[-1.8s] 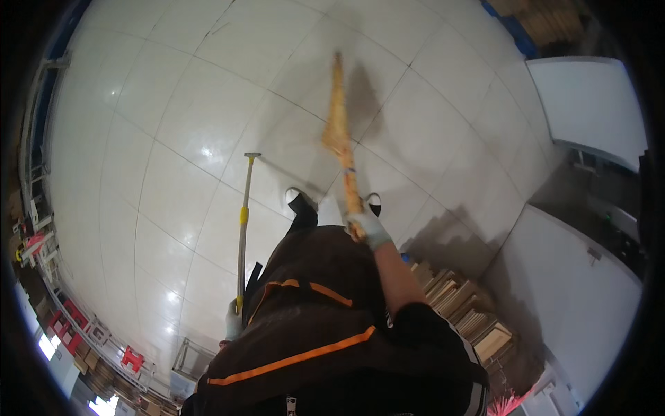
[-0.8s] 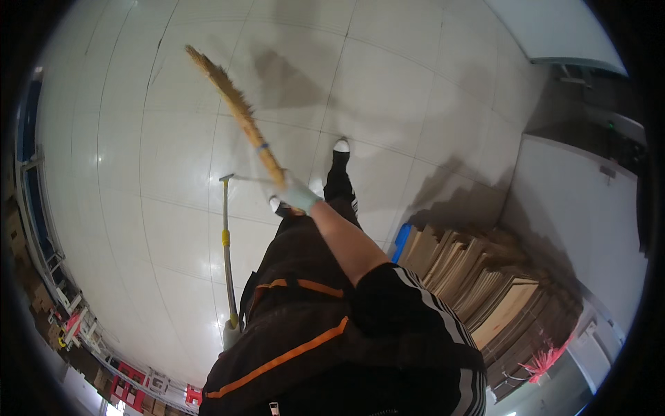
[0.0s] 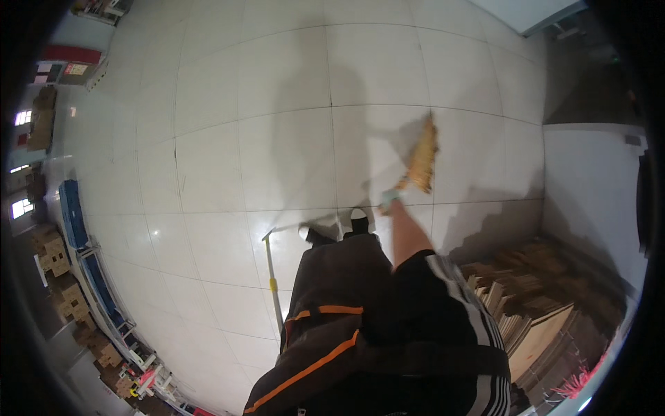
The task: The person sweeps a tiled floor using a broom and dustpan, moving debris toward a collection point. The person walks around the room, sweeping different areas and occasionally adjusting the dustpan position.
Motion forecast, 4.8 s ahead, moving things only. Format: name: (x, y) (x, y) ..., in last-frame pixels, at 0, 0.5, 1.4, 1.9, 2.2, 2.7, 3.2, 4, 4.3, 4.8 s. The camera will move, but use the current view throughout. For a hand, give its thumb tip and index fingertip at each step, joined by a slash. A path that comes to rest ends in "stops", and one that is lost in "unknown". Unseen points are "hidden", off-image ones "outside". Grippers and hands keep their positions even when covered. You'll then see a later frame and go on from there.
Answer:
straw broom: (418, 170) (248, 154) (486, 144) (280, 122) (273, 116) (417, 125) (414, 158) (410, 162) stops
long-handled yellow and silver floor scraper: (274, 290) (272, 247) (289, 219) (299, 211) (304, 209) (310, 232) (347, 275) (352, 275) (351, 277) (340, 255)
left hand: (273, 343)/(267, 339) (264, 321)/(258, 316) (277, 300)/(274, 298) (311, 291)/(306, 290) (325, 290)/(319, 287) (335, 301)/(327, 298) (373, 344)/(361, 340) (380, 341)/(368, 335) (376, 342)/(366, 337) (356, 318)/(349, 311)
right hand: (373, 201)/(377, 202) (303, 203)/(300, 189) (474, 152)/(480, 154) (298, 156)/(299, 154) (341, 158)/(337, 145) (426, 164)/(431, 162) (441, 181)/(446, 179) (436, 180)/(440, 179) (433, 183)/(438, 183) (429, 178)/(434, 181)

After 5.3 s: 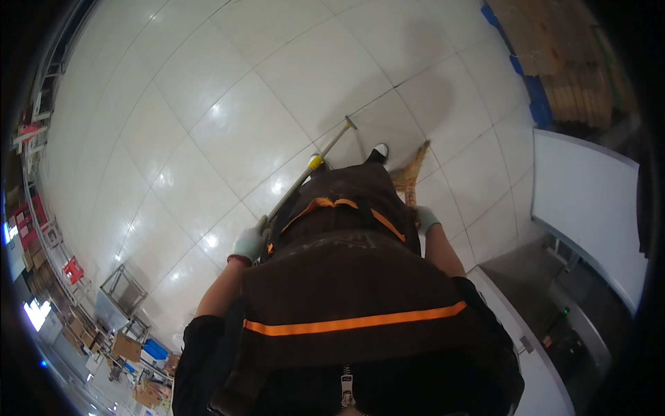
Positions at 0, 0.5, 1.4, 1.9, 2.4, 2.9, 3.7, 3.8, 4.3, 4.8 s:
long-handled yellow and silver floor scraper: (309, 170) (314, 164) (315, 159) (313, 161) (316, 159) (334, 144) (354, 133) (356, 132) (372, 121) (378, 118)
left hand: (268, 228)/(266, 215) (270, 221)/(267, 210) (265, 217)/(264, 199) (260, 219)/(263, 203) (267, 216)/(269, 201) (287, 195)/(286, 182) (304, 180)/(302, 167) (305, 178)/(304, 166) (323, 161)/(321, 149) (330, 154)/(327, 142)
right hand: (411, 205)/(411, 210) (410, 208)/(411, 212) (410, 209)/(411, 214) (407, 211)/(407, 215) (404, 213)/(403, 217) (404, 214)/(401, 217) (408, 219)/(405, 224) (409, 219)/(406, 224) (412, 222)/(408, 227) (412, 228)/(408, 231)

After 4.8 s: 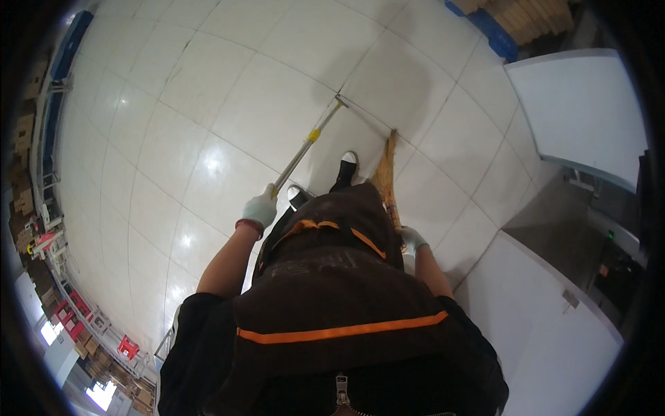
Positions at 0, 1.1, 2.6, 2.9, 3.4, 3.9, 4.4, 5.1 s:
straw broom: (387, 181) (389, 179) (444, 189) (441, 156) (316, 69) (400, 181) (261, 114) (436, 234)
long-handled yellow and silver floor scraper: (309, 144) (314, 142) (343, 89) (314, 131) (239, 149) (227, 192) (220, 193) (237, 179)
left hand: (275, 197)/(271, 186) (280, 201)/(276, 189) (309, 138)/(304, 132) (280, 221)/(276, 220) (252, 246)/(247, 244) (241, 279)/(241, 276) (232, 274)/(233, 276) (221, 268)/(219, 263)
right hand: (394, 230)/(392, 234) (393, 228)/(392, 236) (433, 218)/(436, 220) (414, 155)/(415, 158) (329, 131)/(333, 130) (377, 187)/(380, 191) (281, 182)/(287, 167) (426, 231)/(431, 237)

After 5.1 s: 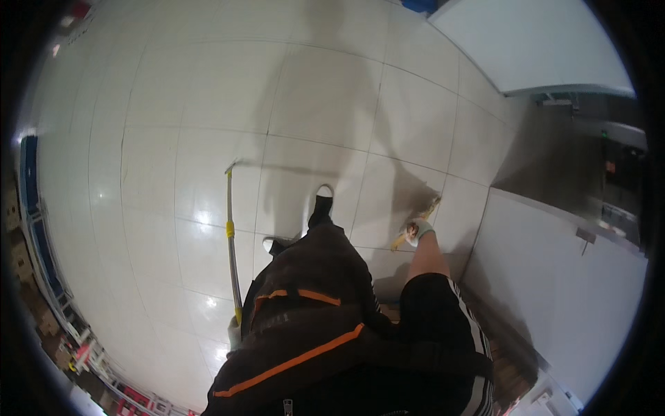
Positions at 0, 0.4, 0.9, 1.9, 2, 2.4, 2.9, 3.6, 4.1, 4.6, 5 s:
straw broom: (420, 220) (326, 129) (371, 119) (462, 108) (440, 88) (338, 62) (193, 119) (364, 20) (205, 101) (212, 114) (337, 89)
long-handled yellow and silver floor scraper: (231, 239) (248, 213) (253, 175) (275, 175) (272, 178) (263, 181) (222, 205) (240, 161) (229, 175) (211, 180) (197, 169)
left hand: (245, 317)/(242, 313) (245, 299)/(241, 295) (232, 255)/(228, 252) (280, 243)/(271, 246) (279, 251)/(271, 255) (281, 251)/(275, 256) (266, 262)/(263, 266) (265, 221)/(261, 229) (254, 231)/(249, 238) (220, 254)/(218, 253) (205, 239)/(198, 230)
right hand: (410, 221)/(416, 225) (303, 168)/(302, 172) (364, 186)/(378, 170) (440, 120)/(445, 119) (421, 108)/(424, 110) (318, 98)/(317, 103) (234, 142)/(232, 134) (350, 39)/(349, 43) (208, 135)/(214, 139) (268, 133)/(263, 122) (331, 114)/(337, 113)

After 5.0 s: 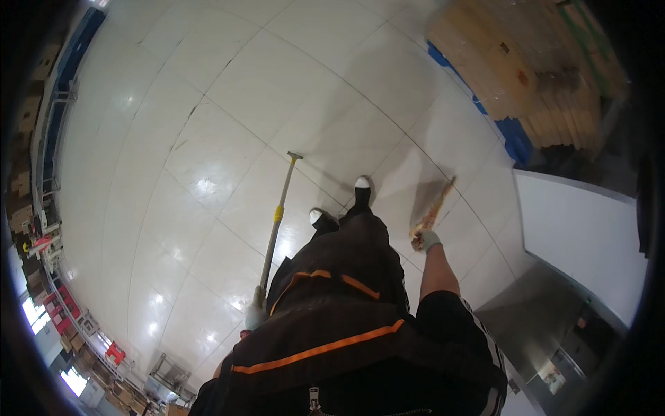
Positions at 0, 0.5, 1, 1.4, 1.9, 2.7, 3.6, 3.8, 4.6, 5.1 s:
straw broom: (431, 214) (433, 191) (387, 64) (261, 91) (346, 98) (220, 182) (262, 238) (233, 180) (200, 135) (196, 132)
long-handled yellow and silver floor scraper: (276, 223) (282, 162) (298, 160) (300, 149) (269, 229) (280, 275) (278, 284) (276, 269) (237, 245) (200, 250)
left hand: (265, 300)/(258, 286) (265, 242)/(255, 230) (315, 248)/(296, 238) (326, 229)/(310, 223) (307, 304)/(295, 300) (319, 341)/(309, 337) (358, 303)/(350, 313) (359, 292)/(348, 302) (320, 304)/(308, 306) (278, 312)/(284, 298)
right hand: (414, 233)/(419, 236) (437, 183)/(442, 188) (356, 86)/(359, 82) (272, 124)/(275, 119) (380, 151)/(381, 140) (236, 191)/(239, 194) (288, 218)/(285, 215) (264, 157)/(261, 152) (277, 96)/(254, 92) (286, 126)/(268, 109)

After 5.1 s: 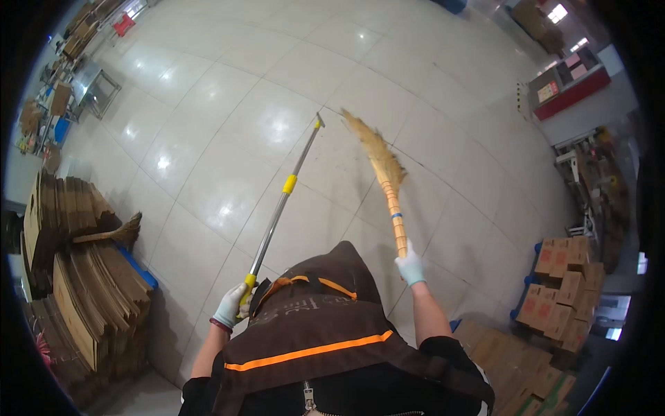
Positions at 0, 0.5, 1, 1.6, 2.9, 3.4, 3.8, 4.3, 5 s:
straw broom: (387, 177) (385, 185) (415, 264) (414, 326) (447, 244) (449, 296) (462, 208) (469, 163) (489, 246)
long-handled yellow and silver floor scraper: (286, 193) (285, 214) (294, 216) (293, 239) (334, 197) (341, 203) (341, 212) (389, 176) (420, 172)
left hand: (244, 284)/(257, 286) (231, 296)/(244, 298) (257, 293)/(259, 290) (272, 303)/(269, 298) (293, 252)/(284, 244) (314, 263)/(306, 255) (323, 275)/(313, 266) (372, 224)/(365, 213) (412, 199)/(403, 187)
right hand: (400, 260)/(409, 240) (399, 259)/(405, 238) (396, 307)/(402, 304) (422, 319)/(423, 322) (422, 269)/(424, 270) (457, 291)/(462, 295) (441, 205)/(441, 207) (461, 203)/(462, 200) (472, 229)/(469, 232)

